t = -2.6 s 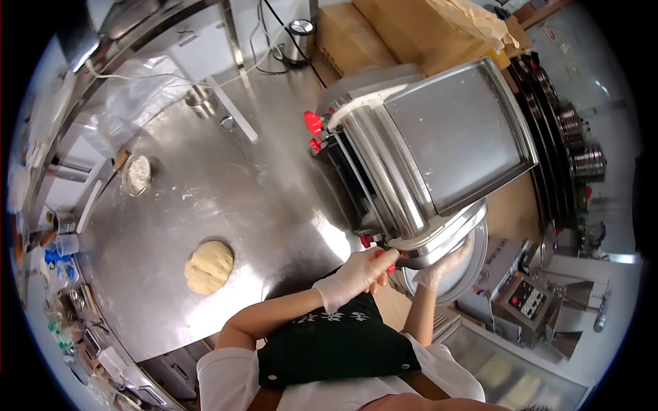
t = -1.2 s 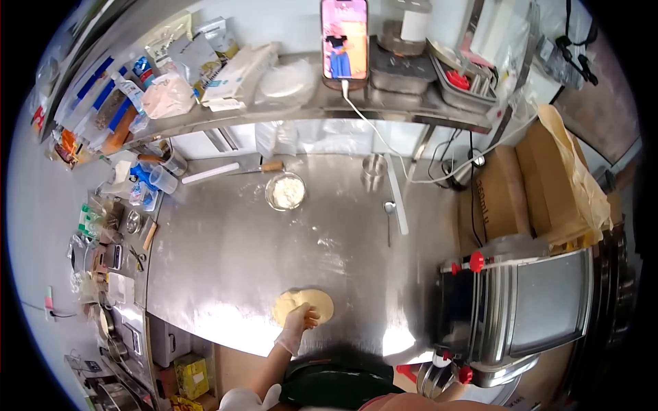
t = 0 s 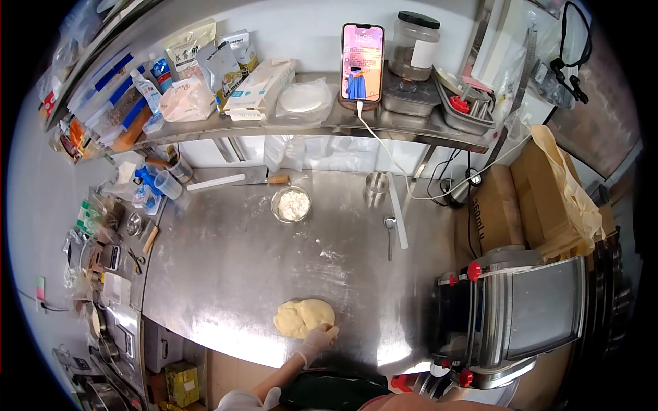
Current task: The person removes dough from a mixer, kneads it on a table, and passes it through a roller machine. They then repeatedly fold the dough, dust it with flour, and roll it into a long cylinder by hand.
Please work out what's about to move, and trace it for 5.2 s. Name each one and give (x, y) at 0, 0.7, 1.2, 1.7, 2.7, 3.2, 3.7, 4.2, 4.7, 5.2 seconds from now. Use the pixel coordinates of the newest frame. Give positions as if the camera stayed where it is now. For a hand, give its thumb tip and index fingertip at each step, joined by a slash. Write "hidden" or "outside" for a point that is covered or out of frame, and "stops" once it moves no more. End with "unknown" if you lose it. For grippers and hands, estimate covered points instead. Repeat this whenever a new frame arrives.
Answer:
pale yellow dough: (304, 317) (304, 317) (306, 318) (307, 324) (549, 321) (539, 310) (531, 312) (525, 315) (515, 314) (507, 317)
left hand: (337, 328)/(337, 331) (342, 332)/(341, 334) (332, 327)/(328, 308) (314, 323)/(323, 314) (316, 323)/(314, 309) (371, 330)/(372, 322) (402, 316)/(402, 307) (467, 301)/(477, 308) (466, 308)/(474, 310) (466, 309)/(473, 311)
right hand: (496, 342)/(494, 338) (504, 365)/(503, 360) (481, 375)/(479, 369) (420, 365)/(419, 360) (575, 320)/(568, 306) (563, 301)/(553, 291) (552, 305)/(544, 299) (557, 323)/(569, 308) (551, 352)/(563, 340) (474, 383)/(485, 367)

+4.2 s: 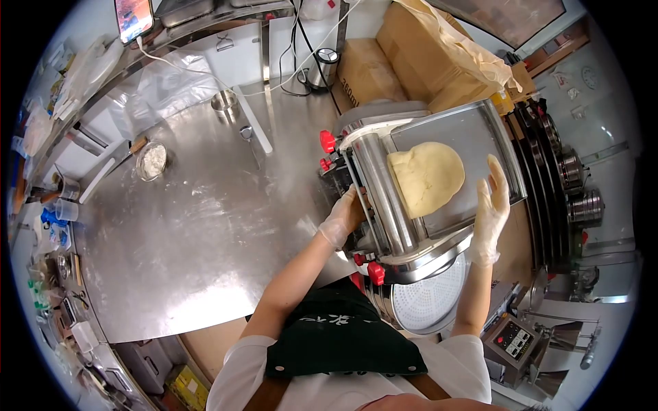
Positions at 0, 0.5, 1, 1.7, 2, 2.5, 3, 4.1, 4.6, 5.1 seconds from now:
pale yellow dough: (427, 178) (420, 182) (400, 186) (363, 196) (354, 199) (344, 205) (330, 210) (264, 239) (244, 254) (437, 188)
left hand: (353, 182)/(372, 188) (362, 192)/(375, 191) (352, 192)/(367, 192) (334, 206)/(338, 194) (322, 209)/(327, 195) (305, 213)/(312, 201) (283, 218)/(294, 205) (256, 231)/(251, 218) (225, 245)/(231, 236) (379, 199)/(366, 162)
right hand: (480, 181)/(492, 160) (487, 221)/(499, 202) (376, 284)/(381, 258) (350, 215)/(337, 199) (360, 208)/(347, 193) (341, 218)/(351, 202) (344, 220)/(353, 205) (293, 227)/(276, 220) (273, 234)/(256, 229) (490, 179)/(473, 163)

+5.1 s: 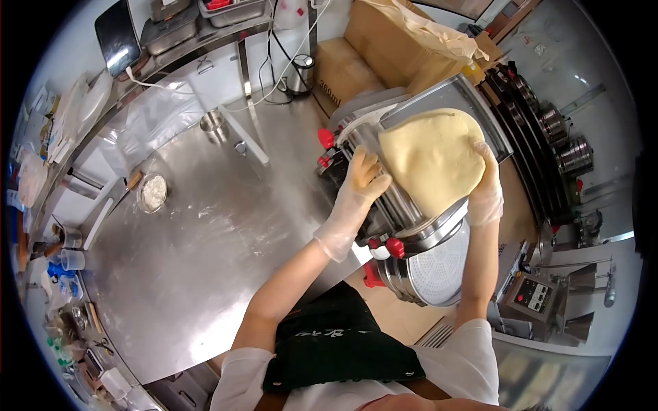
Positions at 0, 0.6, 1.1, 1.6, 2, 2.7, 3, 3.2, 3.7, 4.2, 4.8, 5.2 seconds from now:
pale yellow dough: (434, 157) (422, 158) (421, 158) (417, 160) (411, 165) (384, 177) (363, 189) (357, 191) (347, 200) (342, 210) (228, 256) (210, 262)
left hand: (388, 175)/(366, 149) (349, 187)/(349, 178) (353, 172)/(373, 174) (359, 168)/(381, 168) (363, 179)/(376, 173) (360, 194)/(365, 184) (352, 198)/(349, 187) (348, 200)/(342, 186) (334, 206)/(329, 192) (320, 218)/(317, 201) (207, 268)/(207, 262) (219, 264)/(200, 246)
right hand: (476, 140)/(459, 131) (449, 137)/(450, 125) (477, 168)/(487, 146) (488, 213)/(494, 192) (484, 226)/(490, 208) (429, 265)/(420, 247) (346, 249)/(338, 242) (363, 212)/(352, 196) (371, 199)/(361, 187) (370, 206)/(358, 198) (268, 221)/(260, 223) (171, 207)/(168, 195)

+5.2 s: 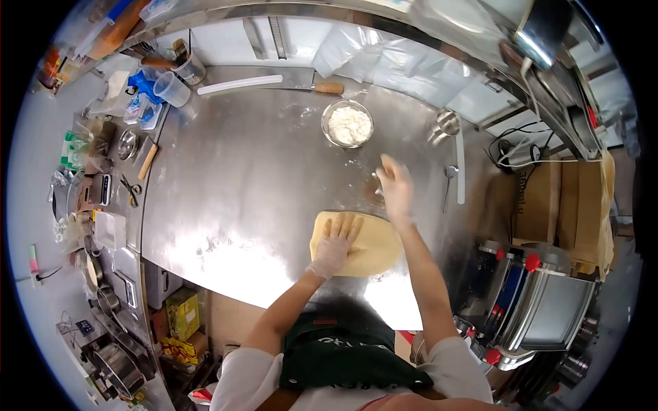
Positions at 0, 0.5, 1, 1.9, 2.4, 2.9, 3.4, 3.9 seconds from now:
left hand: (360, 251)/(358, 221) (341, 242)/(327, 214) (303, 238)/(281, 218) (322, 222)/(314, 196) (337, 248)/(339, 235) (328, 280)/(343, 258) (375, 269)/(376, 238) (298, 239)/(279, 219)
right hand: (379, 172)/(385, 158) (350, 133)/(350, 129) (373, 235)/(368, 230) (346, 226)/(346, 203) (380, 250)/(380, 241) (378, 281)/(373, 268) (347, 133)/(343, 124) (339, 217)/(334, 211)

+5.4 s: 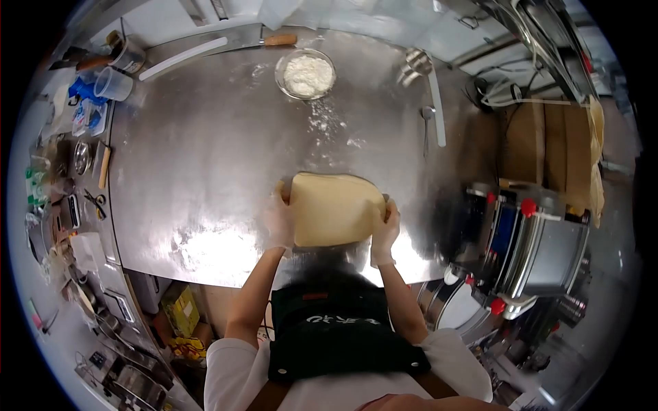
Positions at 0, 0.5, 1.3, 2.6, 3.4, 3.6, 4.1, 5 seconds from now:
pale yellow dough: (335, 210) (333, 212) (554, 269) (528, 249) (511, 250) (505, 245) (493, 247) (468, 244)
left hand: (299, 197)/(282, 185) (321, 212)/(317, 194) (542, 254)/(559, 232) (504, 231)/(506, 230) (491, 239)/(494, 232) (485, 237)/(487, 231) (481, 241)/(481, 231) (473, 250)/(467, 234)
right hand: (375, 204)/(390, 196) (355, 220)/(359, 214) (569, 271)/(570, 265) (566, 272)/(580, 273) (565, 279)/(579, 277) (556, 295)/(567, 285) (435, 258)/(435, 251) (459, 240)/(468, 232)

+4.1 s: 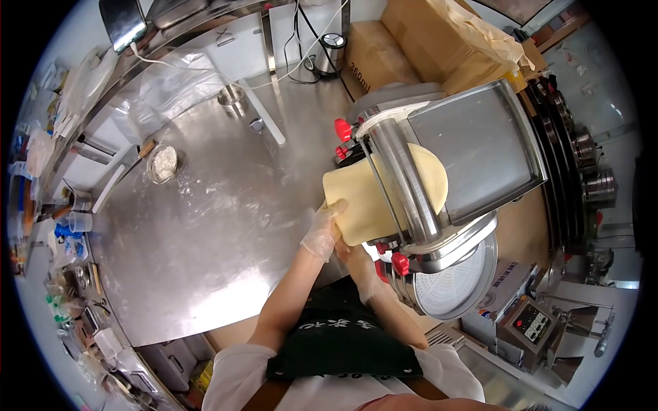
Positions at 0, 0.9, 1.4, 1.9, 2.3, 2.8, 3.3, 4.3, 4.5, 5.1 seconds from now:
pale yellow dough: (375, 197) (343, 212) (230, 253) (221, 255) (221, 255) (221, 255) (221, 255) (202, 237) (217, 238) (210, 237)
small metal bowl of flour: (162, 163) (162, 163) (162, 163) (162, 163) (174, 167) (192, 173) stops
left hand: (345, 201)/(349, 190) (302, 218)/(306, 205) (207, 259)/(199, 253) (187, 230)/(175, 219) (167, 179)/(172, 180) (172, 212)/(172, 213) (222, 274)/(208, 253) (194, 275)/(192, 265) (215, 280)/(211, 260) (202, 244)/(178, 235)
right hand: (347, 244)/(340, 237) (357, 213)/(368, 199) (277, 230)/(276, 223) (239, 249)/(238, 235) (206, 212)/(201, 204) (194, 196)/(192, 195) (231, 270)/(221, 253) (236, 245)/(228, 242) (250, 254)/(244, 252) (187, 199)/(182, 194)

